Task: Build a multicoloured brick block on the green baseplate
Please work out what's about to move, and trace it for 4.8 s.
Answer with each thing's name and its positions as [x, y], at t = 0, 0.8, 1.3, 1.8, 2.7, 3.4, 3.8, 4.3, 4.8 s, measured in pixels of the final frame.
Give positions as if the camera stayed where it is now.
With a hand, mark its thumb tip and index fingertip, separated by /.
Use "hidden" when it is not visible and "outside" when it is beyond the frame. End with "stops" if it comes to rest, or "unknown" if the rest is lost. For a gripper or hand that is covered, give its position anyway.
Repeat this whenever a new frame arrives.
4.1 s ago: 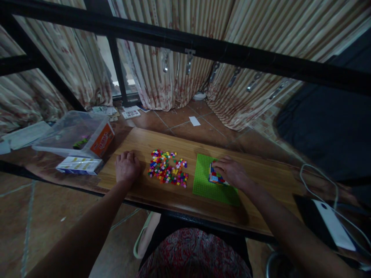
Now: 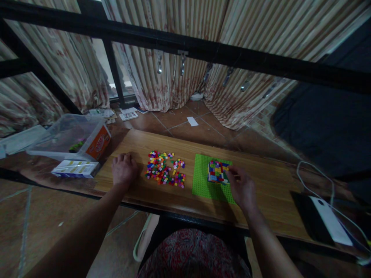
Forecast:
small yellow brick: [227, 169] [221, 178] [217, 176] [219, 176] hidden hidden hidden hidden hidden
right hand: [228, 171]/[227, 169] [223, 180]/[222, 177] [217, 177]/[219, 177] [221, 178]/[220, 178] [221, 175]/[222, 174] [220, 175]/[223, 175] [219, 175]/[222, 175] [202, 180]/[201, 178] [159, 185]/[157, 187]

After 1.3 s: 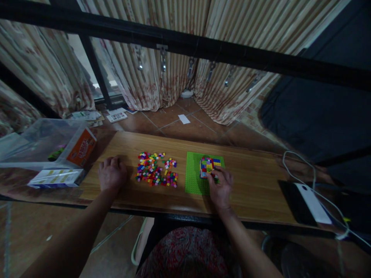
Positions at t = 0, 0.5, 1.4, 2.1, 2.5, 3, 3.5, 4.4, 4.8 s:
right hand: [209, 174]/[210, 174] [212, 174]/[212, 174] [213, 172]/[213, 171] [211, 171]/[214, 171] [211, 171]/[213, 171] [193, 178]/[193, 177] [150, 187]/[149, 190] [153, 185]/[152, 184] [152, 187]/[152, 187]

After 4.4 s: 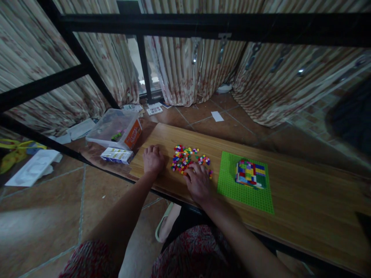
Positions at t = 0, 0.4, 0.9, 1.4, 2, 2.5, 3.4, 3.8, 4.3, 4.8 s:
small red brick: hidden hidden [203, 175] [245, 165] [242, 165] [243, 166] hidden hidden hidden hidden
right hand: [185, 176]/[184, 175] [184, 177]/[184, 177] [206, 179]/[202, 179] [249, 166]/[244, 167] [245, 168]/[240, 171] [246, 168]/[242, 167] [243, 164]/[243, 162] [243, 162]/[241, 160] [201, 165]/[196, 166] [191, 165]/[189, 164]

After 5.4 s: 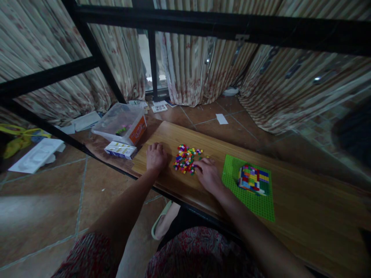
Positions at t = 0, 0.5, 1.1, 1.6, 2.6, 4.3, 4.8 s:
small yellow brick: hidden hidden hidden hidden hidden [237, 256] [258, 240]
left hand: [163, 150]/[163, 146] [163, 150]/[163, 146] [163, 150]/[163, 146] [163, 150]/[163, 146] [163, 151]/[163, 147] [240, 261]/[227, 257] [211, 188]/[205, 192]
right hand: [196, 167]/[192, 166] [199, 168]/[195, 170] [188, 155]/[187, 154] [186, 155]/[181, 155] [182, 155]/[179, 155] [237, 263]/[227, 246] [263, 248]/[251, 232]

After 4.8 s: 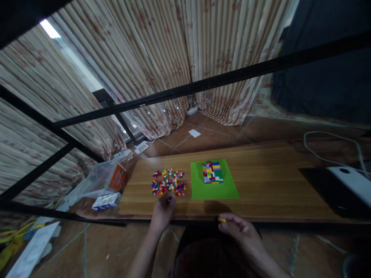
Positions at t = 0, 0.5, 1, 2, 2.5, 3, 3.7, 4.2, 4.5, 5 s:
small yellow brick: [223, 221] [224, 201] [214, 179] hidden hidden hidden hidden hidden hidden hidden
left hand: [176, 197]/[176, 202] [169, 187]/[171, 189] [186, 184]/[187, 180] [208, 180]/[210, 181] [208, 179]/[209, 181] [208, 180]/[208, 184] [193, 200]/[197, 197] [174, 206]/[177, 203] [174, 191]/[176, 186] [179, 186]/[183, 183]
right hand: [223, 224]/[220, 218] [224, 202]/[223, 199] [216, 181]/[214, 179] [223, 174]/[221, 172] [214, 176]/[220, 166] [214, 175]/[219, 167] [209, 162]/[210, 156] [204, 163]/[206, 162] [206, 165]/[208, 165] [205, 165]/[208, 169]

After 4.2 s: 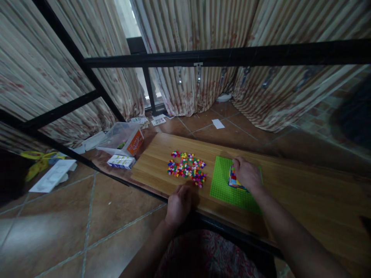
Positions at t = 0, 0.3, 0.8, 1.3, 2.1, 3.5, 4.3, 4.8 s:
left hand: [188, 193]/[192, 190] [192, 178]/[194, 173] [197, 174]/[201, 172] [195, 172]/[199, 172] [233, 179]/[236, 178] [240, 179]/[242, 178] [235, 178]/[238, 175] [233, 178]/[237, 172]
right hand: [235, 161]/[234, 160] [236, 164]/[235, 164] [236, 164]/[235, 169] [236, 164]/[235, 170] [247, 159]/[238, 159] [244, 160]/[237, 160] stops

